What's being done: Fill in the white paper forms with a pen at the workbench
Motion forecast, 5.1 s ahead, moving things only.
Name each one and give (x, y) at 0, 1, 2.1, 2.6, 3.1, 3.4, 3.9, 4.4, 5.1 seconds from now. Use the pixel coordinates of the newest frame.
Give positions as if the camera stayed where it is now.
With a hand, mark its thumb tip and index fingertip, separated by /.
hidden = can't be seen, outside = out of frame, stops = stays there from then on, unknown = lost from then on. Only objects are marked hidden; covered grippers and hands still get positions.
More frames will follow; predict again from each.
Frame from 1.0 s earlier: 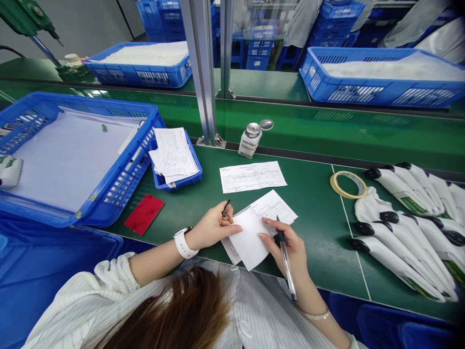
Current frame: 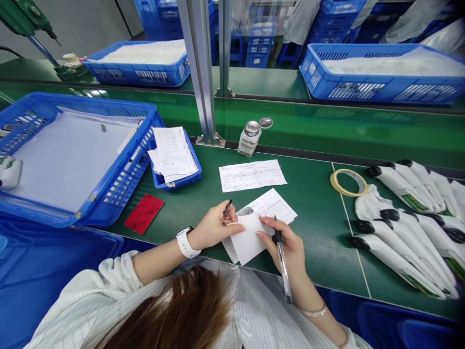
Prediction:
stack of white paper forms: (258, 227) (262, 228) (259, 222) (257, 226) (256, 229) (288, 243) (285, 234) (254, 213) (250, 210)
single white paper form: (252, 175) (252, 175) (252, 175) (252, 175) (252, 175) (249, 175) (303, 166) (255, 206) (250, 207)
clear pen with black grip: (283, 264) (299, 262) (335, 281) (149, 157) (189, 154) stops
black pen cap: (227, 208) (224, 209) (271, 260) hidden hidden hidden hidden hidden hidden
left hand: (246, 228)/(231, 219) (243, 228)/(226, 220) (288, 269)/(275, 279) (146, 161)/(149, 153) (227, 231)/(224, 210) (257, 275)/(258, 243) (273, 276)/(277, 274) (228, 214)/(233, 210) (228, 227)/(232, 196)
right hand: (260, 234)/(264, 222) (278, 236)/(299, 223) (309, 256)/(284, 258) unknown

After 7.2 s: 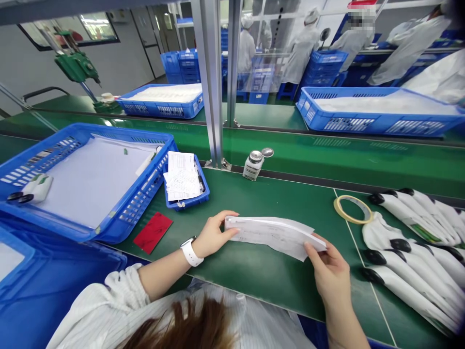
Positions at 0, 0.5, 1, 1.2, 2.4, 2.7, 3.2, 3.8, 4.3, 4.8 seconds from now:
stack of white paper forms: (273, 236) (291, 225) (323, 244) (290, 237) (274, 238) (274, 238) (273, 240) (277, 243) (282, 241) (285, 230)
single white paper form: (273, 224) (289, 215) (219, 243) (224, 207) hidden hidden hidden hidden hidden hidden
left hand: (238, 230)/(238, 216) (213, 204)/(225, 207) (235, 206)/(258, 217) (232, 213)/(247, 211) (237, 221)/(242, 221) (237, 221)/(242, 221) (235, 218)/(242, 221) (245, 218)/(249, 220) (252, 218)/(256, 216) (256, 223)/(258, 218)
right hand: (307, 246)/(310, 237) (330, 253)/(332, 246) (355, 251)/(359, 239) (329, 243)/(327, 236) (306, 248)/(307, 234) (308, 248)/(307, 235) (311, 246)/(305, 236) (321, 243)/(313, 234) (319, 246)/(313, 236) (311, 242)/(311, 231)

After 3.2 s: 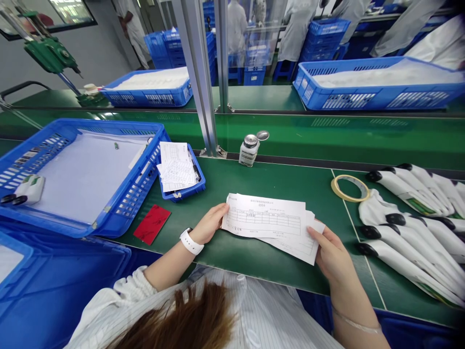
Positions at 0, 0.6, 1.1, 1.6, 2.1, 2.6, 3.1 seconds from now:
stack of white paper forms: (270, 223) (274, 226) (279, 224) (282, 213) (286, 214) (286, 209) (252, 187)
left hand: (231, 205)/(239, 207) (241, 204)/(246, 206) (248, 204)/(253, 202) (252, 208)/(255, 203) (261, 203)/(263, 196) (259, 201)/(261, 194) (229, 184)/(227, 176)
right hand: (307, 227)/(302, 218) (317, 223)/(309, 215) (315, 225)/(310, 216) (308, 222)/(307, 212) (318, 215)/(316, 208) (319, 212)/(319, 204) (321, 212)/(324, 204)

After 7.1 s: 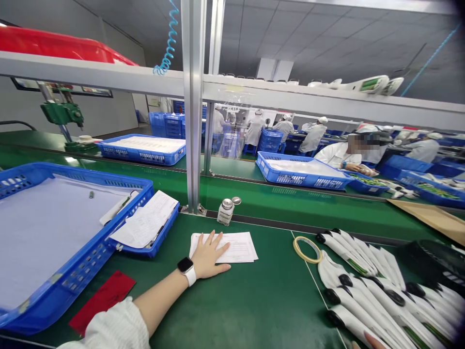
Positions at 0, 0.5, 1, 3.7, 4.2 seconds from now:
stack of white paper forms: (225, 247) (211, 237) (209, 234) stops
white infrared thermometer: (357, 328) (306, 302) (274, 286) (246, 262) (254, 243)
white infrared thermometer: (367, 316) (367, 316) (367, 316) (279, 248) (272, 241)
left hand: (230, 265)/(229, 243) (214, 253)/(217, 234) (272, 310)/(260, 274) (261, 270)/(250, 254) (254, 233)/(261, 236)

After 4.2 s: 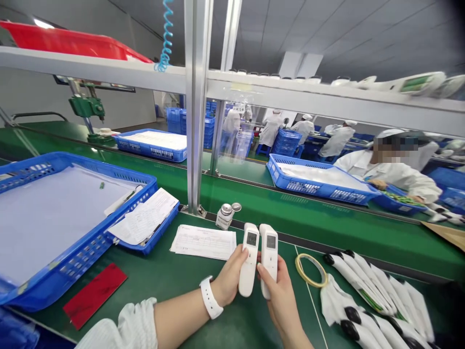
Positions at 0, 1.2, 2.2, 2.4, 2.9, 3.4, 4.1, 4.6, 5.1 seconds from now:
white infrared thermometer: (248, 259) (262, 246) (249, 228) (250, 230) (251, 232) (252, 232) (261, 241) (269, 253) (268, 253)
white infrared thermometer: (269, 260) (281, 248) (266, 235) (266, 238) (268, 242) (268, 242) (278, 253) (288, 260) (287, 261)
left hand: (250, 248)/(257, 251) (278, 249)/(272, 229) (266, 241)/(256, 216) (267, 242)/(258, 217) (268, 244)/(258, 219) (269, 244)/(260, 219) (280, 257)/(271, 226) (265, 233)/(278, 228) (264, 231)/(279, 226)
right hand: (262, 263)/(266, 252) (282, 256)/(283, 236) (260, 256)/(252, 244) (259, 256)/(250, 251) (260, 261)/(257, 260) (276, 245)/(267, 239) (290, 235)/(269, 229) (299, 237)/(266, 235) (297, 236)/(272, 232)

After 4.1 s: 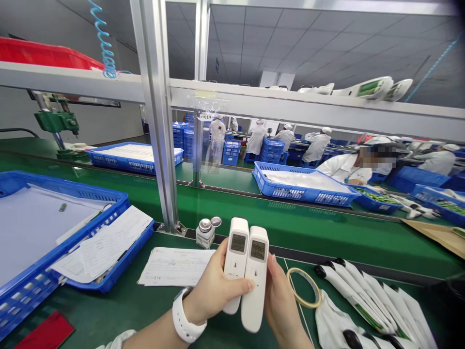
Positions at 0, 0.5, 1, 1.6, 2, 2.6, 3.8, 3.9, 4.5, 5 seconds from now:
white infrared thermometer: (235, 264) (244, 279) (243, 279) (244, 272) (245, 273) (245, 275) (239, 280) (239, 280) (238, 273) (249, 284)
white infrared thermometer: (255, 277) (266, 286) (266, 286) (263, 276) (259, 275) (259, 275) (262, 278) (262, 278) (260, 268) (277, 284)
left hand: (256, 283)/(247, 243) (239, 254)/(254, 245) (238, 251)/(255, 242) (238, 250)/(252, 236) (252, 266)/(251, 238) (253, 269)/(251, 240) (237, 244)/(250, 238) (237, 243)/(249, 238) (233, 241)/(249, 240) (244, 259)/(246, 238)
right hand: (268, 252)/(247, 246) (278, 254)/(243, 255) (276, 253)/(250, 250) (277, 252)/(257, 242) (267, 260)/(266, 241) (264, 263)/(266, 241) (277, 250)/(270, 232) (277, 251)/(270, 232) (269, 251)/(264, 233) (277, 255)/(281, 234)

